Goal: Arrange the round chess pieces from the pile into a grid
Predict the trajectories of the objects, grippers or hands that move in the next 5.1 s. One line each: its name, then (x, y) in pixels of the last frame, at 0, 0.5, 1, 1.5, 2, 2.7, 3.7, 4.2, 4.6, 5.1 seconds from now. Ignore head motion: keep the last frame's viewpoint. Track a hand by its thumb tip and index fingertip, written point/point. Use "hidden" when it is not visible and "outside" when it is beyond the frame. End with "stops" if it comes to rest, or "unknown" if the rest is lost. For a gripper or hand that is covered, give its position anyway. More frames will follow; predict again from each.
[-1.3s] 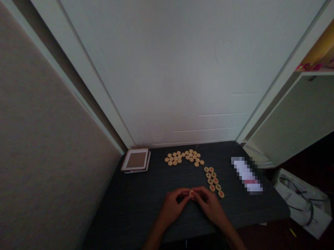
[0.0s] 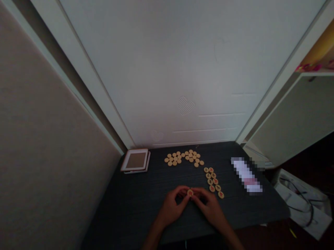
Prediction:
round wooden chess piece with red character: (190, 193) (190, 193) (190, 197) (191, 193) (192, 193) (204, 205) (215, 197) (215, 194) stops
left hand: (191, 195)/(192, 191) (191, 195)/(191, 191) (190, 193)/(190, 196) (190, 196)/(192, 191) (191, 198)/(192, 192) (205, 210)/(205, 204) (216, 201)/(218, 196) (216, 199)/(216, 196) (216, 198)/(216, 196) (182, 171)/(181, 164)
right hand: (193, 197)/(190, 191) (193, 198)/(189, 191) (190, 202)/(188, 194) (191, 198)/(189, 190) (192, 196)/(190, 191) (207, 205)/(203, 205) (225, 197)/(222, 192) (225, 199)/(221, 193) (225, 199)/(221, 194) (226, 198)/(223, 194)

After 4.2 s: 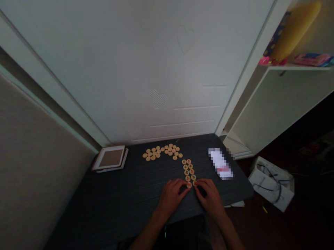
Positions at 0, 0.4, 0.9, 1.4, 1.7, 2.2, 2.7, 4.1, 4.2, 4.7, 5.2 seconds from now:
round wooden chess piece with dark character: (145, 156) (145, 156) (145, 156) (143, 158) (149, 178) (164, 191) (165, 190) (165, 194) (165, 194) (168, 188) (165, 190)
left hand: (189, 189)/(190, 187) (189, 189)/(189, 187) (158, 166)/(157, 159) (143, 168)/(145, 159) (148, 184)/(151, 179) (163, 195)/(167, 192) (166, 191)/(167, 190) (166, 190)/(166, 192) (165, 189)/(166, 192) (165, 191)/(169, 185) (168, 191)/(167, 189)
right hand: (197, 189)/(194, 184) (197, 189)/(194, 184) (198, 187)/(196, 183) (198, 188)/(196, 184) (200, 189)/(196, 186) (175, 196)/(171, 190) (168, 195)/(164, 189) (166, 198)/(165, 192) (166, 198)/(165, 192) (168, 194)/(168, 188) (168, 196)/(166, 190)

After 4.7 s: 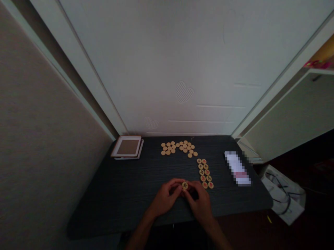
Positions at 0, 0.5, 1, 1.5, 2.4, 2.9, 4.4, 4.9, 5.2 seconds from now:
round wooden chess piece with dark character: (185, 185) (182, 186) (185, 184) (185, 183) (185, 186) (184, 185) (194, 164) (194, 161) (194, 160)
left hand: (184, 187)/(186, 182) (187, 188)/(184, 186) (184, 186)/(186, 183) (184, 187)/(186, 181) (186, 189)/(187, 184) (186, 188)/(187, 184) (195, 164)/(195, 163) (194, 164)/(195, 162) (194, 164)/(196, 160)
right hand: (185, 191)/(186, 185) (185, 193)/(183, 186) (186, 190)/(186, 183) (187, 189)/(186, 181) (189, 186)/(186, 185) (188, 188)/(185, 186) (220, 179)/(217, 176) stops

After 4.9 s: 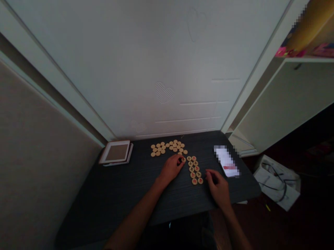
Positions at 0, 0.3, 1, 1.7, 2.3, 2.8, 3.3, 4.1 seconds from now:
round wooden chess piece with red character: (180, 153) (180, 153) (180, 154) (175, 182) (172, 183) (169, 184) stops
left hand: (184, 162)/(185, 160) (184, 162)/(185, 159) (179, 162)/(184, 155) (175, 188)/(177, 187) (170, 184)/(171, 180) (170, 187)/(171, 182) (169, 184)/(171, 183) (171, 186)/(169, 184)
right hand: (209, 174)/(206, 172) (208, 174)/(206, 171) (208, 174)/(206, 172) (199, 182)/(195, 178) (172, 191)/(169, 182) (171, 190)/(169, 185) (172, 188)/(169, 184) (170, 192)/(166, 181)

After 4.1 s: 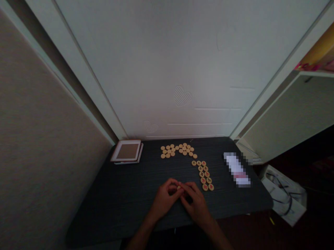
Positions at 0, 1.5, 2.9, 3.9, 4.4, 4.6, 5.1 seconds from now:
right hand: (182, 196)/(178, 184) (186, 189)/(181, 180) (184, 190)/(182, 185) (185, 188)/(183, 184) (186, 187)/(185, 188) (187, 187)/(185, 187) (185, 191)/(183, 184)

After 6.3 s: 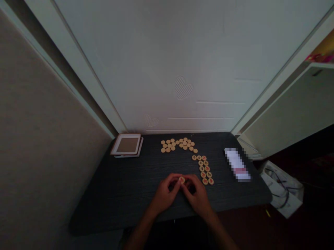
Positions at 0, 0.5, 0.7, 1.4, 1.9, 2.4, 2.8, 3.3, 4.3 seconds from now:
round wooden chess piece with red character: (182, 180) (180, 180) (182, 181) (184, 176) (189, 171) (193, 165) (192, 165) (195, 164) (196, 163)
left hand: (183, 181)/(184, 178) (184, 182)/(182, 180) (182, 181)/(183, 180) (188, 178)/(187, 176) (190, 171)/(191, 171) (193, 166)/(193, 166) (193, 168)/(195, 167) (194, 168)/(199, 167) (196, 167)/(199, 165)
right hand: (183, 185)/(182, 179) (183, 187)/(181, 180) (183, 186)/(181, 180) (187, 182)/(185, 176) (219, 175)/(217, 172) stops

